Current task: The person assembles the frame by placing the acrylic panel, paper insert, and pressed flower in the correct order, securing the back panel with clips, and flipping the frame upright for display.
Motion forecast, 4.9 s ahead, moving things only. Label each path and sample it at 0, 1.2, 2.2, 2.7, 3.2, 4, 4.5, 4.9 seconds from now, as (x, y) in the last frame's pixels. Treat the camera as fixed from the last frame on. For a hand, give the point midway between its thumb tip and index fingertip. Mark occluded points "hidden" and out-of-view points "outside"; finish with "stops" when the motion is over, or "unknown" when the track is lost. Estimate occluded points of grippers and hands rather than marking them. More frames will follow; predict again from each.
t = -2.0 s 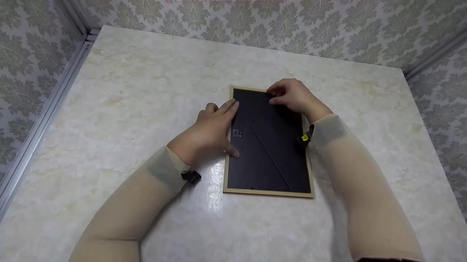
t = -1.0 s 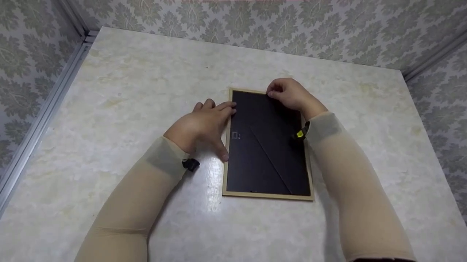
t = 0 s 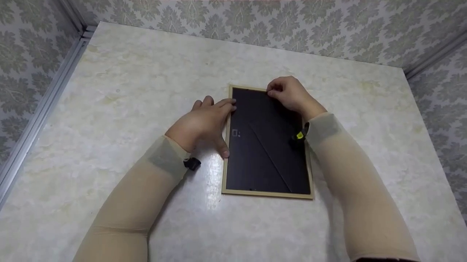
right hand: (264, 92) (246, 91) (244, 89) (244, 91) (250, 88) (301, 126) stops

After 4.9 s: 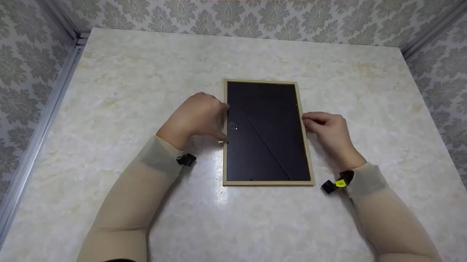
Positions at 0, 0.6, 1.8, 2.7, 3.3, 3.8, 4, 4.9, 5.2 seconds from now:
wooden picture frame with pressed flowers: (265, 130) (265, 130) (265, 130) (265, 130) (265, 130) (267, 124) (268, 118) (274, 86) (275, 85)
left hand: (220, 130) (221, 129) (218, 130) (220, 131) (219, 130) (227, 117) (227, 101) (225, 77) (223, 74)
right hand: (297, 116) (297, 117) (297, 117) (280, 136) (278, 148) (280, 141) (281, 137) (286, 120) (293, 117)

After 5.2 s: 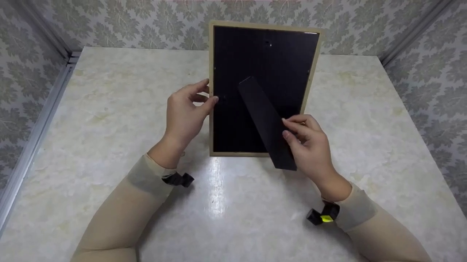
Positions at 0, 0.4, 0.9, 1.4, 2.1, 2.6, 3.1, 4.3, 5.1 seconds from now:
wooden picture frame with pressed flowers: (260, 95) (259, 86) (256, 75) (253, 77) (251, 80) (252, 79) (254, 79) (263, 76) (262, 79)
left hand: (210, 87) (209, 84) (204, 82) (201, 83) (201, 85) (201, 85) (199, 85) (257, 117) (219, 79)
right hand: (278, 125) (278, 120) (275, 126) (267, 135) (264, 141) (312, 90) (324, 56) (300, 12) (334, 50)

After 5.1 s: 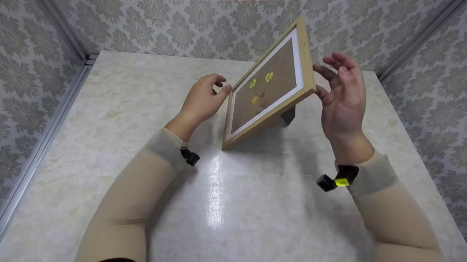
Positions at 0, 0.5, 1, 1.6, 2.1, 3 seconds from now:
left hand: (225, 84) (229, 76) (233, 82) (217, 89) (210, 96) (209, 113)
right hand: (330, 59) (306, 81) (307, 78) (317, 70) (322, 60) (313, 30)

